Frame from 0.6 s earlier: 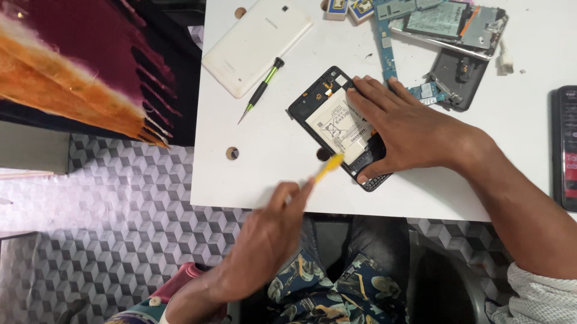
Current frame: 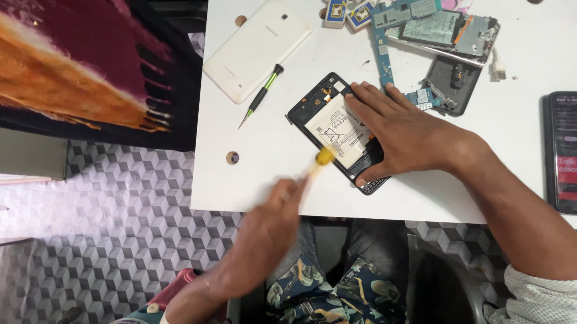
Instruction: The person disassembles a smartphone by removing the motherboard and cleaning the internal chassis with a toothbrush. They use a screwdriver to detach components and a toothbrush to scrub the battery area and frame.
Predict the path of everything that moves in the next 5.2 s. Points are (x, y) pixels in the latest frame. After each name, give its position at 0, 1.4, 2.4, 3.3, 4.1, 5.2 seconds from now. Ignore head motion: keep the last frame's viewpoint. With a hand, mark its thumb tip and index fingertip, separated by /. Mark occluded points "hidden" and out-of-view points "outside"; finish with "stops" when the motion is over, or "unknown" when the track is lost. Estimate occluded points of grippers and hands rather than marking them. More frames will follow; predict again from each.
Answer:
yellow and purple toothbrush: (308, 182) (287, 159) (290, 162) (289, 156) (280, 153) (288, 46)
left hand: (297, 200)/(308, 173) (282, 193)/(286, 165) (279, 206)/(290, 175) (282, 191)/(292, 161) (273, 180)/(275, 151) (270, 81)/(279, 44)
right hand: (359, 187)/(349, 94) (359, 191)/(348, 94) (358, 190)/(347, 92) (358, 188)/(347, 94) (354, 189)/(347, 93) (368, 187)/(339, 123)

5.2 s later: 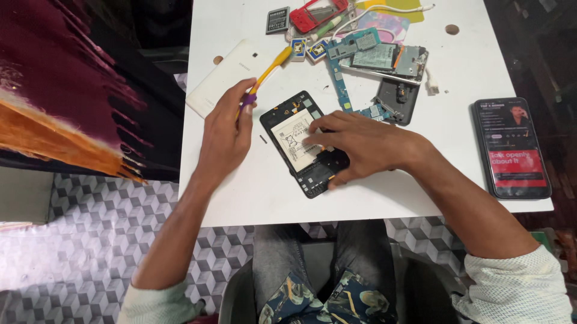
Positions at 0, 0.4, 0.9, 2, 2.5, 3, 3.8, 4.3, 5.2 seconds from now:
yellow and purple toothbrush: (260, 81) (254, 82) (273, 105) (275, 101) (287, 106) (288, 109) (283, 109) (315, 139) (306, 129)
left hand: (248, 107)/(252, 80) (243, 104)/(246, 80) (264, 121)/(272, 102) (253, 123)/(270, 94) (267, 125)/(284, 103) (269, 130)/(289, 110) (265, 129)/(280, 106) (283, 147)/(305, 128) (282, 147)/(303, 132)
right hand: (335, 189)/(308, 139) (330, 192)/(305, 135) (343, 177)/(322, 139) (345, 177)/(322, 138) (344, 177)/(322, 137) (344, 176)/(322, 136) (352, 176)/(347, 150) (348, 185)/(353, 158) (353, 181)/(353, 158)

